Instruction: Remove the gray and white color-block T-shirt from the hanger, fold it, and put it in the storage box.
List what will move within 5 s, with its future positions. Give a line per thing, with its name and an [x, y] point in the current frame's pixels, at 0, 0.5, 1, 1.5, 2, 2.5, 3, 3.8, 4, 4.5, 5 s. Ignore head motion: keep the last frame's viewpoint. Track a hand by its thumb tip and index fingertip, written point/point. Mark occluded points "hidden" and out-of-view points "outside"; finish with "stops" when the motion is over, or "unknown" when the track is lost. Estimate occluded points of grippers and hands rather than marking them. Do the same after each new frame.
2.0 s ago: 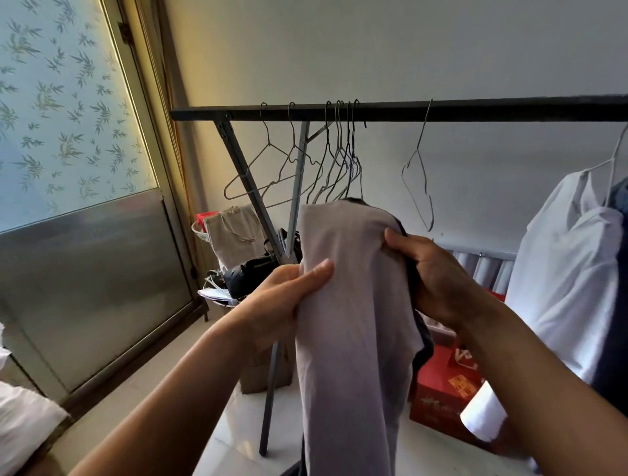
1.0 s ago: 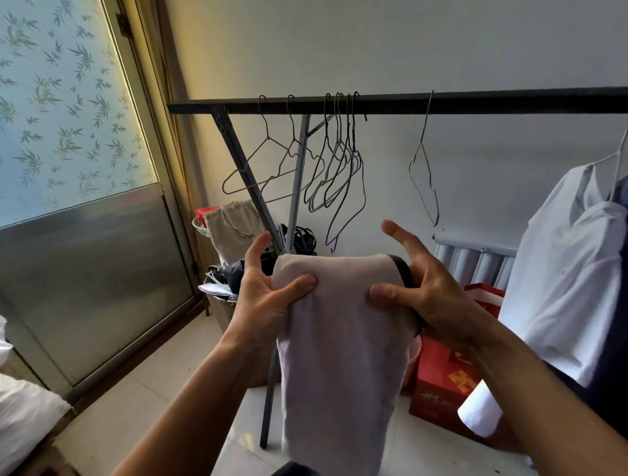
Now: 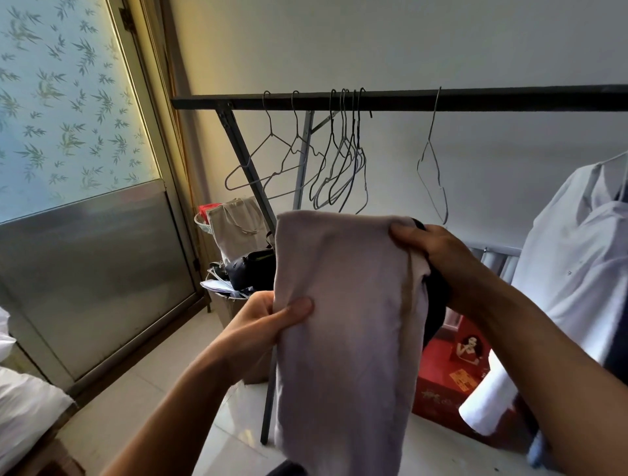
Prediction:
gray and white color-block T-shirt: [348, 339] [339, 343] [343, 334] [361, 317] [336, 340] [315, 360] [242, 380] [245, 386] [240, 410] outside outside
left hand: [311, 304]/[318, 315] [296, 278]/[313, 296] [292, 286]/[280, 248] [299, 292]/[313, 270] [288, 277]/[299, 293] [261, 302]/[281, 312] [194, 340]/[213, 348] [229, 407]/[223, 401] [240, 431]/[230, 420] [239, 469]/[233, 468] outside
right hand: [389, 228]/[379, 244] [430, 271]/[356, 279] [381, 288]/[369, 285] [402, 263]/[387, 267] [396, 226]/[416, 235] [372, 243]/[370, 275] [287, 345]/[274, 357] [296, 358]/[276, 371] [257, 400]/[253, 402] [267, 463]/[267, 459] outside

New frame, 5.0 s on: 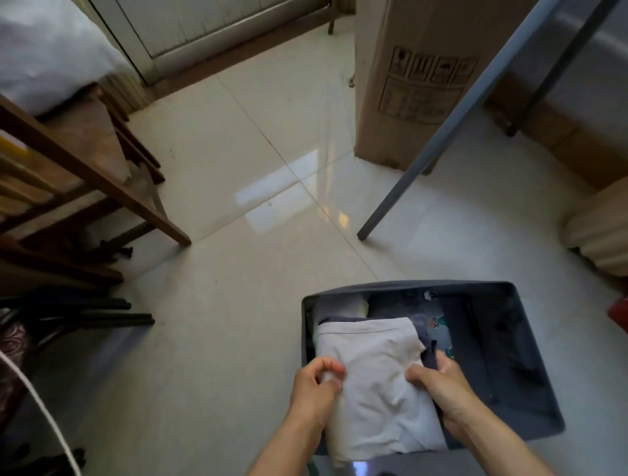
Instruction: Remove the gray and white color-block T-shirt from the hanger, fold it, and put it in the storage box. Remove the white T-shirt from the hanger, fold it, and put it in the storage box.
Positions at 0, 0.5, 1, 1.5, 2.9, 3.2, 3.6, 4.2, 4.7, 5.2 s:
gray and white color-block T-shirt: [377, 386] [376, 346] [410, 336] [407, 337] hidden hidden hidden hidden hidden hidden
left hand: [335, 387]/[346, 375] [340, 348]/[354, 336] [375, 338]/[390, 326] [383, 329]/[386, 323] unknown
right hand: [406, 377]/[404, 358] [400, 341]/[401, 327] [432, 327]/[432, 318] [432, 328]/[456, 321] unknown

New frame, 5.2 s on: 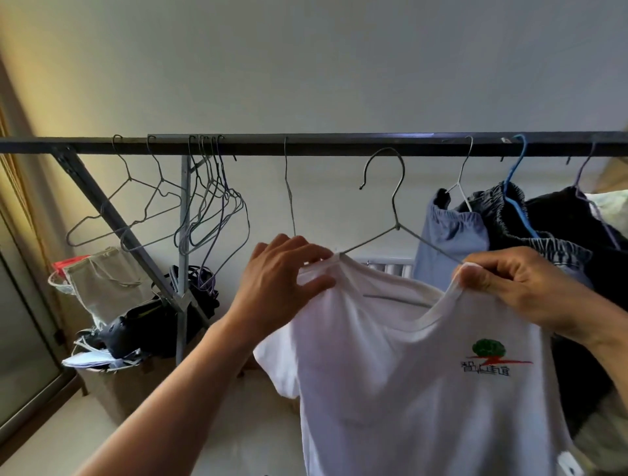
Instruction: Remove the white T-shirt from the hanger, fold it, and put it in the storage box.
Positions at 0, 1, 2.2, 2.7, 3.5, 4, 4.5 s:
white T-shirt with red print: [417, 378] [335, 376] [246, 382] [236, 379] [240, 371] [243, 374] [251, 376]
thin silver wire hanger: [397, 238] [293, 244] [369, 215] [367, 175] [347, 204] [328, 229] [328, 229]
left hand: [333, 270]/[328, 254] [246, 242]/[250, 251] [253, 278]/[253, 291] [256, 284]/[256, 289] [255, 264]/[257, 264] [246, 261]/[251, 260] [180, 267]/[179, 282]
right hand: [462, 271]/[465, 295] [412, 257]/[414, 261] [432, 185]/[425, 212] [417, 164]/[419, 181] [350, 233]/[364, 247] [283, 345]/[284, 344] [335, 266]/[347, 286]

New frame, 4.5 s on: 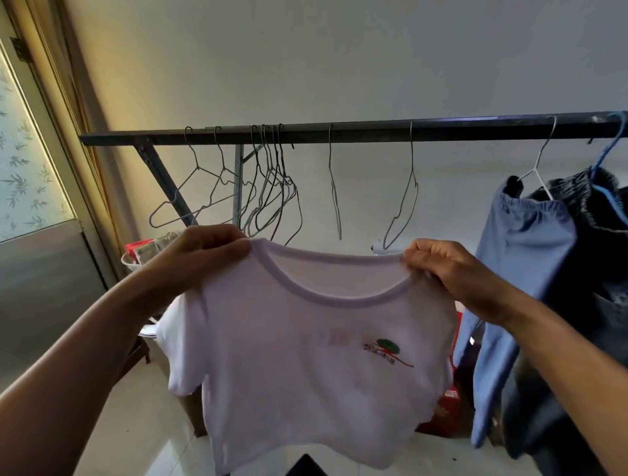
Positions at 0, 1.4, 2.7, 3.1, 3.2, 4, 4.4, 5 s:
white T-shirt with red print: [314, 353] [345, 399] [314, 343] [334, 344] [327, 348] [341, 356] [338, 383] [334, 388]
left hand: [256, 246]/[252, 260] [339, 284]/[345, 296] [314, 224]/[304, 246] [321, 204]/[302, 241] [333, 204]/[313, 243] [246, 241]/[321, 271] [315, 320]/[302, 269] [304, 317]/[295, 314]
right hand: [401, 252]/[414, 272] [342, 276]/[343, 286] [401, 279]/[403, 303] [380, 275]/[379, 278] [368, 279]/[371, 276] [351, 288]/[343, 298] [345, 298]/[364, 269] [351, 311]/[350, 302]

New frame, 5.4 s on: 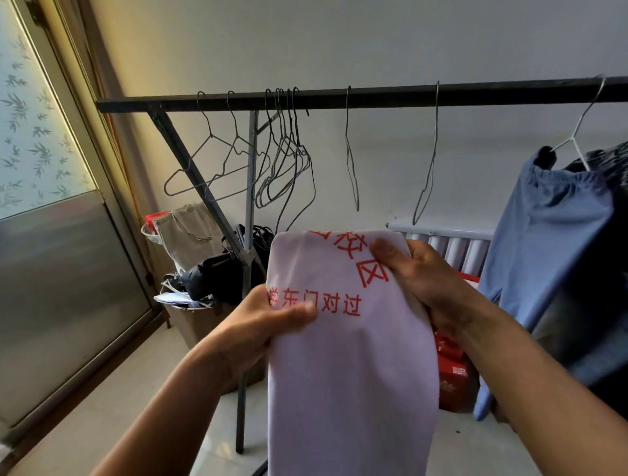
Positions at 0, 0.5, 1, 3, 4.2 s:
white T-shirt with red print: [351, 353] [344, 332] [347, 313] [227, 370] outside
left hand: [324, 312]/[328, 300] [315, 291]/[322, 284] [299, 273]/[289, 246] [174, 372]/[205, 361] outside
right hand: [370, 241]/[359, 255] [376, 309]/[363, 290] [390, 266]/[377, 266] [278, 343]/[248, 355] outside

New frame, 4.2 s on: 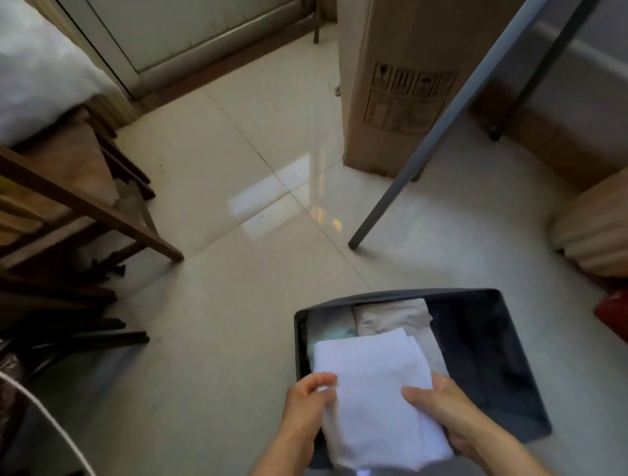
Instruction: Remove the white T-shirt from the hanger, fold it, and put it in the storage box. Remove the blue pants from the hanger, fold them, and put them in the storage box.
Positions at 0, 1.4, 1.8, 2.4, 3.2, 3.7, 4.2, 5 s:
white T-shirt with red print: [378, 400] [406, 432] [406, 432] hidden hidden hidden hidden hidden
left hand: [339, 398]/[342, 387] [465, 385]/[477, 372] unknown
right hand: [401, 396]/[394, 385] [616, 452]/[579, 424] unknown

